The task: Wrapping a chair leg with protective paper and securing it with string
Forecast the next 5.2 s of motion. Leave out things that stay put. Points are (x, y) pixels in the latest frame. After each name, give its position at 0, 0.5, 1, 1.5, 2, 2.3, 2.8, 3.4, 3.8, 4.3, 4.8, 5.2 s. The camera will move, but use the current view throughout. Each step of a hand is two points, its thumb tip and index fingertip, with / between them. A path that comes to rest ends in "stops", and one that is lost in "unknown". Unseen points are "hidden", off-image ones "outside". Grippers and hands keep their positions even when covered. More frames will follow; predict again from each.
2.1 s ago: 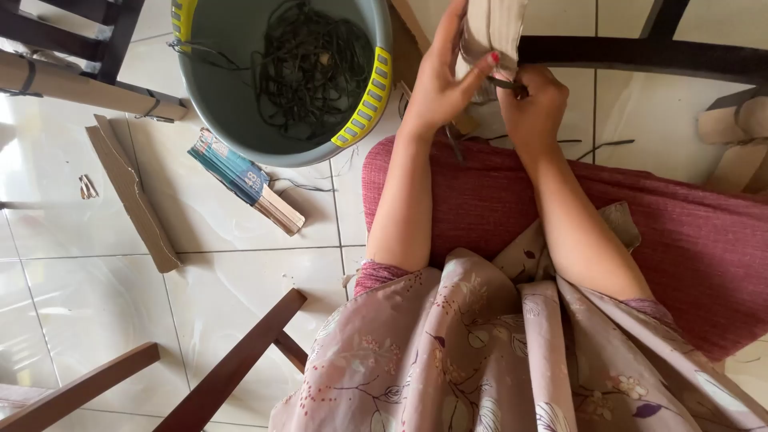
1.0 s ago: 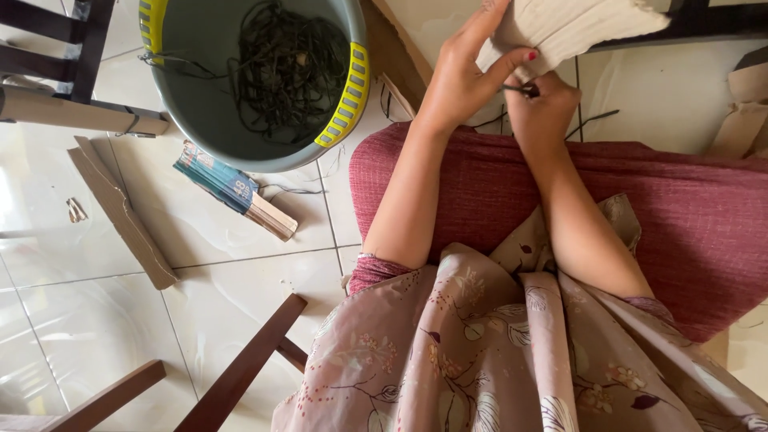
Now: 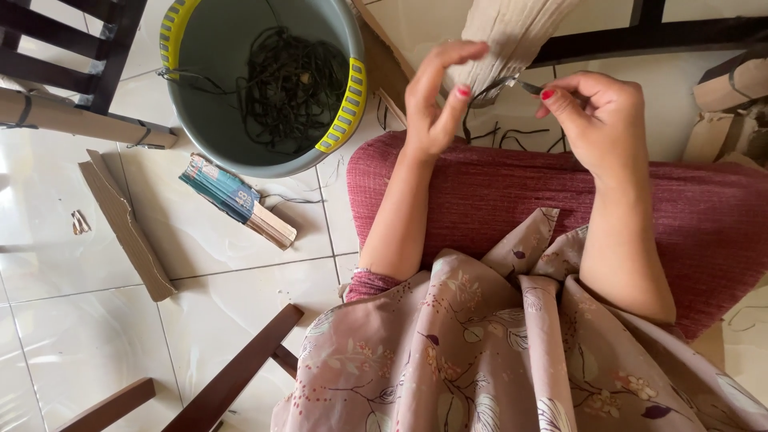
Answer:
pale corrugated paper sheet: (510, 34) (510, 34) (510, 34) (510, 34) (510, 34) (510, 34) (510, 34) (510, 34) (510, 34) (504, 56) (483, 160) (468, 182)
dark plastic string: (526, 86) (538, 105) (508, 128) (516, 99) (510, 101) (580, 88) (644, 66) (693, 67) outside (556, 76) (527, 33) (475, 22)
left hand: (466, 84)/(481, 52) (503, 121)/(494, 131) (486, 92)/(474, 121) (457, 72)/(471, 41) (456, 57)/(450, 11) (431, 42)/(423, 21) (427, 44)/(422, 30) (434, 40)/(433, 26) (432, 39)/(430, 23) (477, 15)/(489, 0) (446, 34)/(449, 13) (448, 39)/(452, 22)
right hand: (542, 92)/(539, 95) (580, 74)/(576, 105) (533, 144)/(570, 151) (544, 110)/(544, 128) (537, 121)/(528, 110) (625, 108)/(616, 106) (682, 88)/(679, 83) (724, 80)/(726, 74) outside/(589, 2) outside/(560, 22) (509, 161)/(543, 70) (499, 127)/(501, 123)

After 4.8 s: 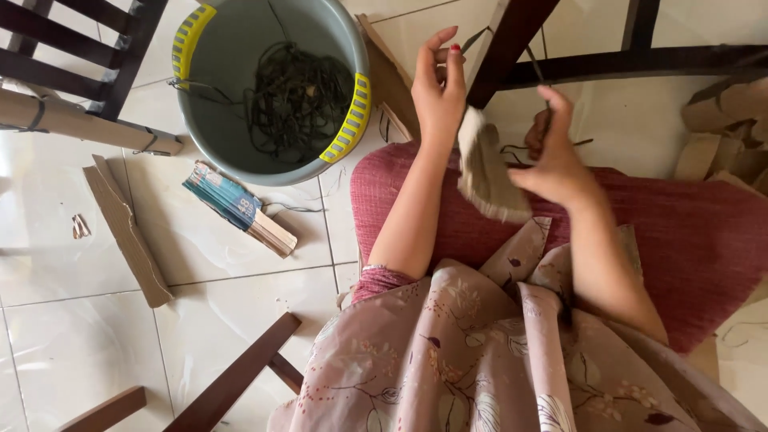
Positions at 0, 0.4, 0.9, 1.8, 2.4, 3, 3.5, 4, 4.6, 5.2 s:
pale corrugated paper sheet: (486, 170) (471, 190) (463, 183) (510, 53) (511, 47) (518, 52) (536, 49) (548, 25) (530, 8) (520, 12)
dark plastic string: (528, 54) (479, 43) (481, 38) (479, 72) (521, 83) (496, 82) (512, 55) (561, 54) (567, 25) (520, 46)
left hand: (452, 53)/(455, 34) (454, 58)/(457, 42) (454, 54)/(462, 42) (474, 88)/(477, 93) (506, 75)/(503, 88) (490, 76)/(488, 84) (505, 57)/(516, 45) (525, 40)/(551, 31) (541, 51)/(558, 48) (526, 51)/(533, 45)
right hand: (509, 174)/(542, 90) (500, 142)/(502, 137) (491, 169)/(489, 170) (513, 77)/(522, 101) (554, 78)/(547, 80) (522, 108)/(530, 113) (551, 66)/(550, 78) (556, 74)/(552, 78) (575, 70)/(555, 68) (548, 50)/(545, 33)

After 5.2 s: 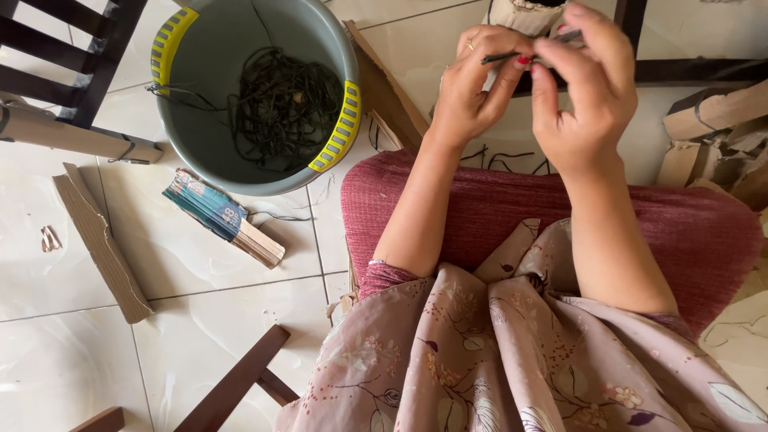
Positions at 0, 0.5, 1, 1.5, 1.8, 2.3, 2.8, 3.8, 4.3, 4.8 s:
pale corrugated paper sheet: (522, 22) (508, 52) stops
dark plastic string: (516, 54) (517, 45) (512, 44) (512, 50) (513, 40) (509, 30) (501, 38) (511, 24) (501, 23) (505, 26)
left hand: (522, 59)/(528, 52) (506, 37)/(527, 26) (514, 68)/(524, 59) (490, 47)/(492, 41) (482, 12)/(483, 18) (471, 14)/(475, 7) (487, 41)/(484, 41) (506, 38)/(509, 34) (493, 51)/outside (502, 44)/(472, 17)
right hand: (546, 58)/(543, 42) (539, 38)/(527, 44) (531, 52)/(529, 56) (528, 63)/(539, 75) (533, 66)/(534, 82) (527, 44)/(531, 63) (522, 51)/(527, 66) (525, 34)/(520, 41) (535, 36)/(516, 32) (533, 29)/(519, 32)

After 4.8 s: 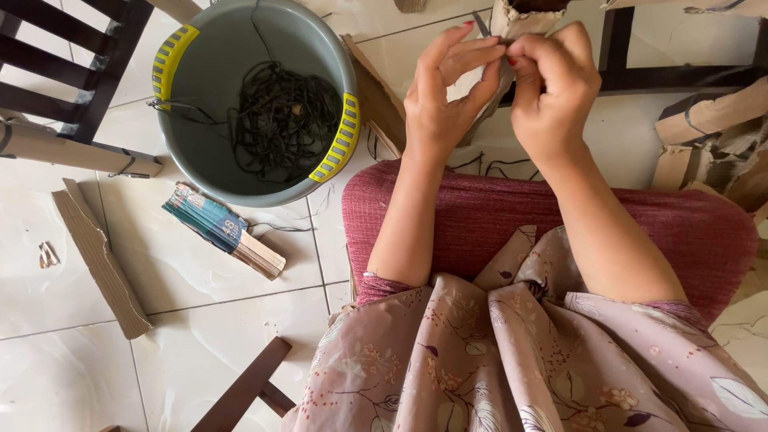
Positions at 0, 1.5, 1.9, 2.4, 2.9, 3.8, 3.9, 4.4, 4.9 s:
long folded brown cardboard strip: hidden (677, 163) (677, 163) (677, 163) (676, 162) (665, 144) (660, 137) (579, 127) (584, 95)
left hand: (497, 58)/(468, 33) (494, 102)/(497, 95) (644, 191)/(661, 183) (678, 199)/(700, 200) (666, 193)/(681, 192) (632, 177)/(640, 155) (642, 178)/(628, 129) (573, 130)/(547, 129) (527, 77)/(514, 70)
right hand: (527, 43)/(513, 46) (552, 91)/(561, 80) (656, 178)/(648, 167) (729, 188)/(726, 187) (686, 177)/(680, 173) (690, 178)/(670, 164) (691, 186)/(670, 166) (617, 184)/(631, 134) (653, 112)/(731, 61)

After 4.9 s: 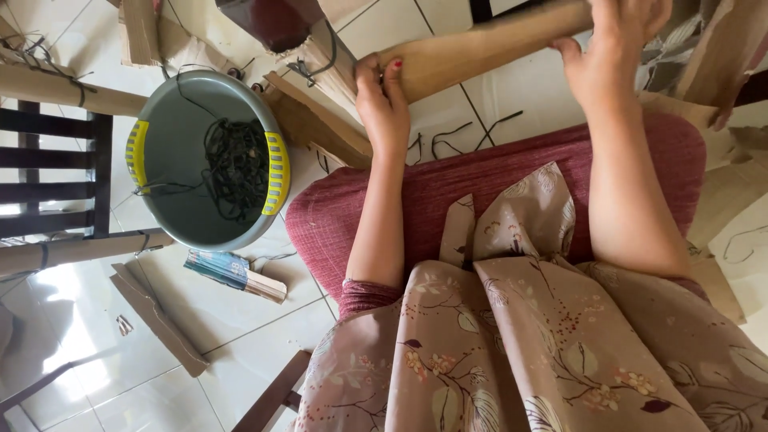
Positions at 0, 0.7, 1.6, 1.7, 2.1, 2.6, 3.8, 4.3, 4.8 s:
long folded brown cardboard strip: (480, 50) (481, 28) (484, 40) (488, 39) (494, 41) (492, 40) (439, 68) stops
dark plastic string: (444, 138) (444, 138) (444, 138) (444, 138) (444, 138) (444, 138) (435, 143) (404, 117) (408, 109)
left hand: (393, 65)/(384, 61) (465, 66)/(440, 29) (442, 105)/(451, 55) (435, 101)/(448, 52) (432, 80)/(446, 37) (439, 88)/(456, 50) (410, 159)/(409, 164) (375, 131)/(381, 140) (364, 132)/(371, 146)
right hand: (551, 42)/outside (499, 46)/outside (480, 61)/(496, 14) (494, 48)/(501, 13) (502, 51)/(549, 35) (508, 68)/(525, 40) (444, 137)/(446, 137) (423, 122)/(428, 122) (426, 92)/(426, 108)

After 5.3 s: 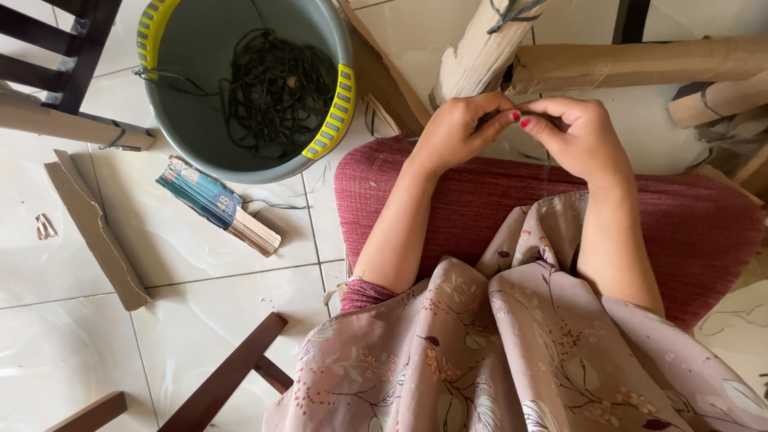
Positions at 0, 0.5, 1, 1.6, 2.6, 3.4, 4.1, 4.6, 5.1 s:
dark plastic string: (521, 113) (594, 68) (530, 43) (457, 15) (451, 38) (475, 105) (481, 99) (471, 84) (469, 97)
left hand: (514, 117)/(516, 117) (450, 63)/(460, 74) (425, 46)/(434, 39) (450, 35)/outside (430, 78)/(441, 58) (465, 103)/(466, 107) (463, 103)/(482, 98) (467, 84)/(470, 75) (454, 83)/(455, 93)
right hand: (522, 121)/(517, 109) (657, 74)/(645, 75) (686, 5)/(672, 0) (542, 24)/(543, 37) (527, 49)/(516, 29) (484, 114)/(479, 109) (476, 106)/(478, 106) (487, 94)/(476, 92) (486, 102)/(481, 104)

